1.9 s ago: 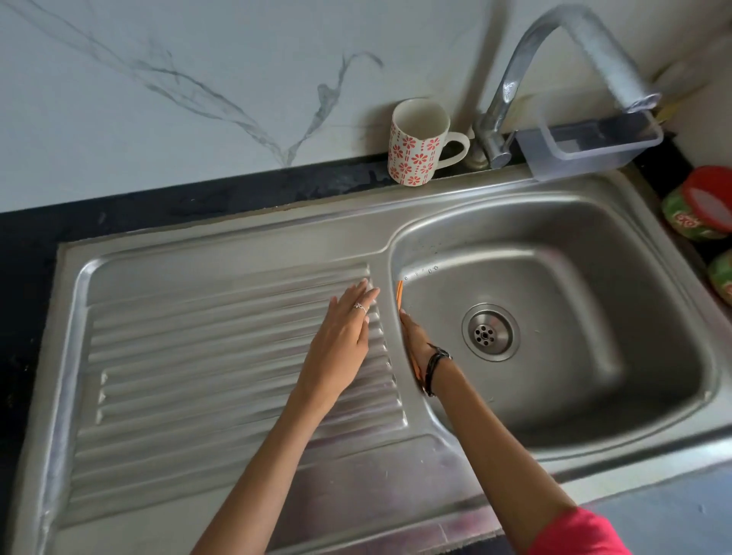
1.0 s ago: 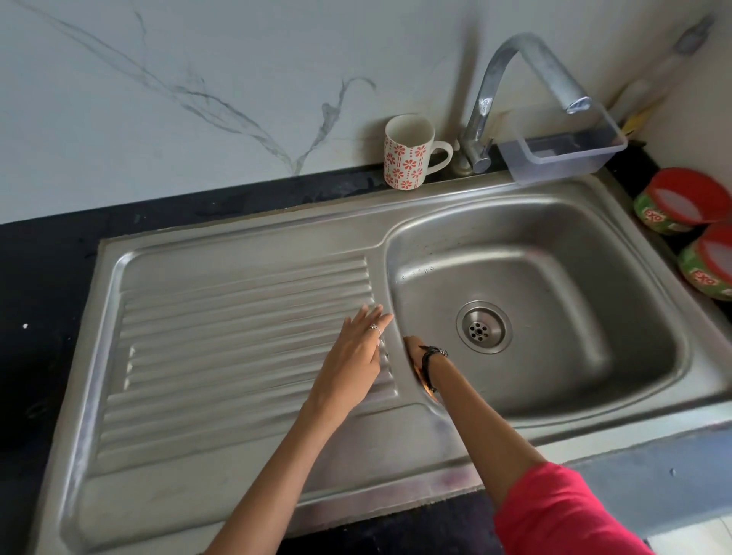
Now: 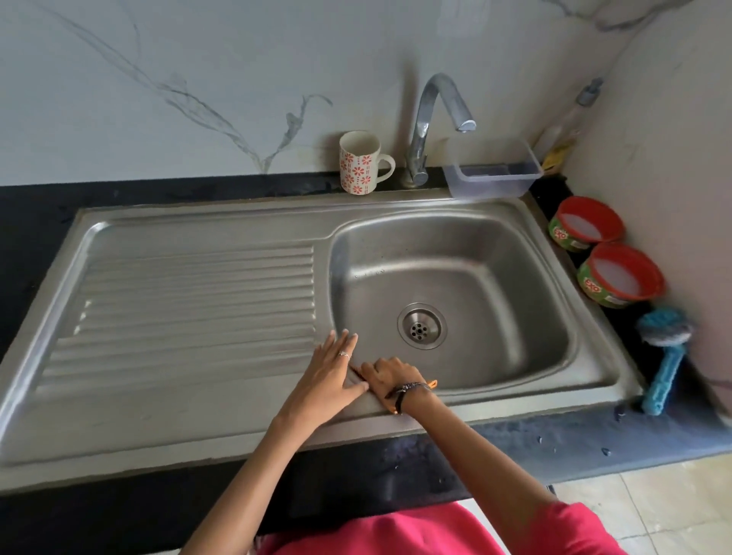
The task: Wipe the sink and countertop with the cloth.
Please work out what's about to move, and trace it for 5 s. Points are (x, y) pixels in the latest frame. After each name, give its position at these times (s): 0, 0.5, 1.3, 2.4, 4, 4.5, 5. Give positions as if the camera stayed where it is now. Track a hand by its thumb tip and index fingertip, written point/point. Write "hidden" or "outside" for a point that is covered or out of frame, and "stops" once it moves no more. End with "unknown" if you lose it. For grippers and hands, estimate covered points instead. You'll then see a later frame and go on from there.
orange cloth: (428, 385) (479, 378) (535, 363) (505, 278) hidden (352, 300) (447, 305)
left hand: (367, 376)/(353, 325) (464, 385)/(445, 370) (527, 367)/(511, 378) (550, 367)/(541, 363) (350, 373)/(357, 361) (351, 372)/(361, 355) (346, 367)/(354, 343)
right hand: (367, 370)/(368, 364) (478, 374)/(474, 377) (522, 352)/(529, 347) (501, 289)/(505, 286) unknown

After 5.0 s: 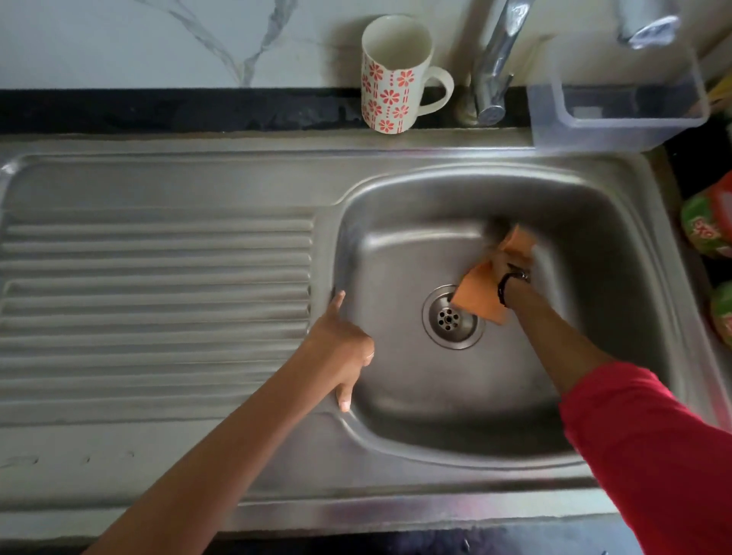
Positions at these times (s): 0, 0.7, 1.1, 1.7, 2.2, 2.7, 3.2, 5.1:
orange cloth: (487, 284) (381, 281) (388, 353) (429, 292) (509, 279) (505, 298) (504, 377) (359, 278)
left hand: (348, 403)/(363, 357) (338, 384)/(357, 371) (375, 413)/(397, 415) (485, 457)/(472, 435) (492, 462)/(476, 441) (456, 450)/(448, 423) (450, 457)/(442, 438) (349, 297)/(346, 234)
right hand: (469, 248)/(487, 261) (358, 286)/(361, 257) (381, 359)/(360, 347) (440, 307)/(428, 301) (540, 282)/(510, 288) (523, 297)/(502, 285) (512, 372)/(504, 371) (360, 265)/(356, 261)

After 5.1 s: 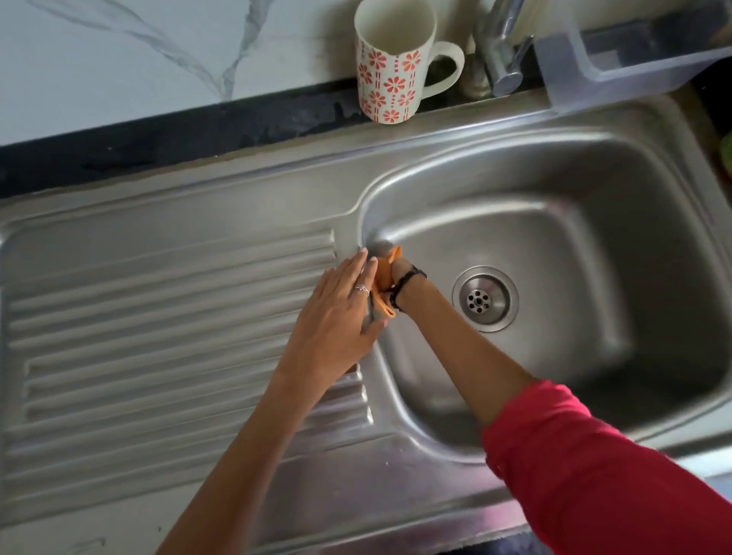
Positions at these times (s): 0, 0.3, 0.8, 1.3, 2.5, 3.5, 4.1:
orange cloth: (385, 280) (394, 240) (417, 273) (401, 199) (660, 271) (413, 386) (391, 265)
left hand: (389, 308)/(374, 243) (387, 306)/(376, 241) (381, 297)/(375, 238) (374, 317)/(363, 266) (535, 455)/(530, 443) (403, 381)/(402, 337) (397, 367)/(386, 318)
right hand: (382, 266)/(379, 264) (387, 244)/(387, 239) (424, 267)/(412, 269) (430, 235)/(444, 231) (620, 293)/(611, 285) (415, 356)/(416, 370) (385, 247)/(371, 261)

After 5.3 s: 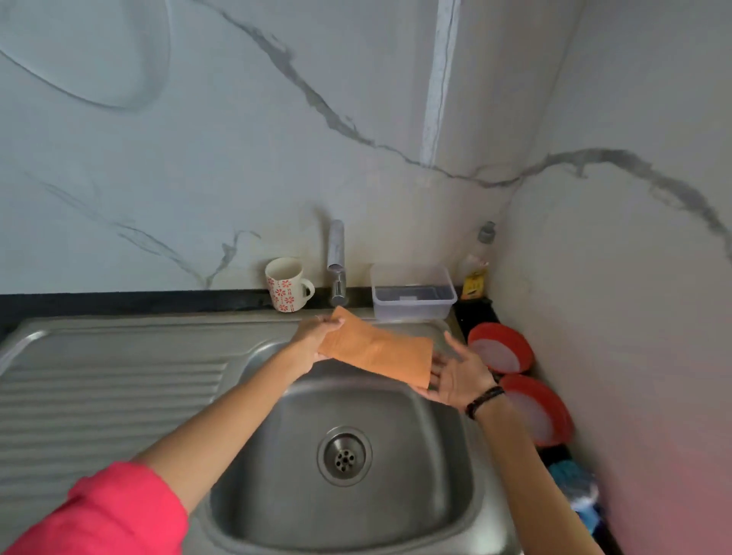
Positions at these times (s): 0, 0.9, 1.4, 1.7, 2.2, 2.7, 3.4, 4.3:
orange cloth: (380, 349) (417, 275) (415, 289) (425, 282) (416, 289) stops
blue dish brush: (578, 494) (578, 494) (578, 494) (578, 494) (578, 494) (577, 495) (558, 464) (527, 392)
left hand: (348, 322)/(343, 322) (381, 262)/(380, 242) (392, 281)/(393, 286) (413, 272)/(411, 283) (466, 382)/(473, 391) (496, 466)/(502, 463) (490, 422)/(494, 394) (492, 424)/(494, 389)
right hand: (438, 337)/(418, 350) (453, 255)/(439, 240) (433, 269)/(429, 272) (442, 269)/(434, 272) (504, 370)/(491, 366) (565, 523)/(602, 533) (570, 506)/(584, 489) (546, 420)/(549, 389)

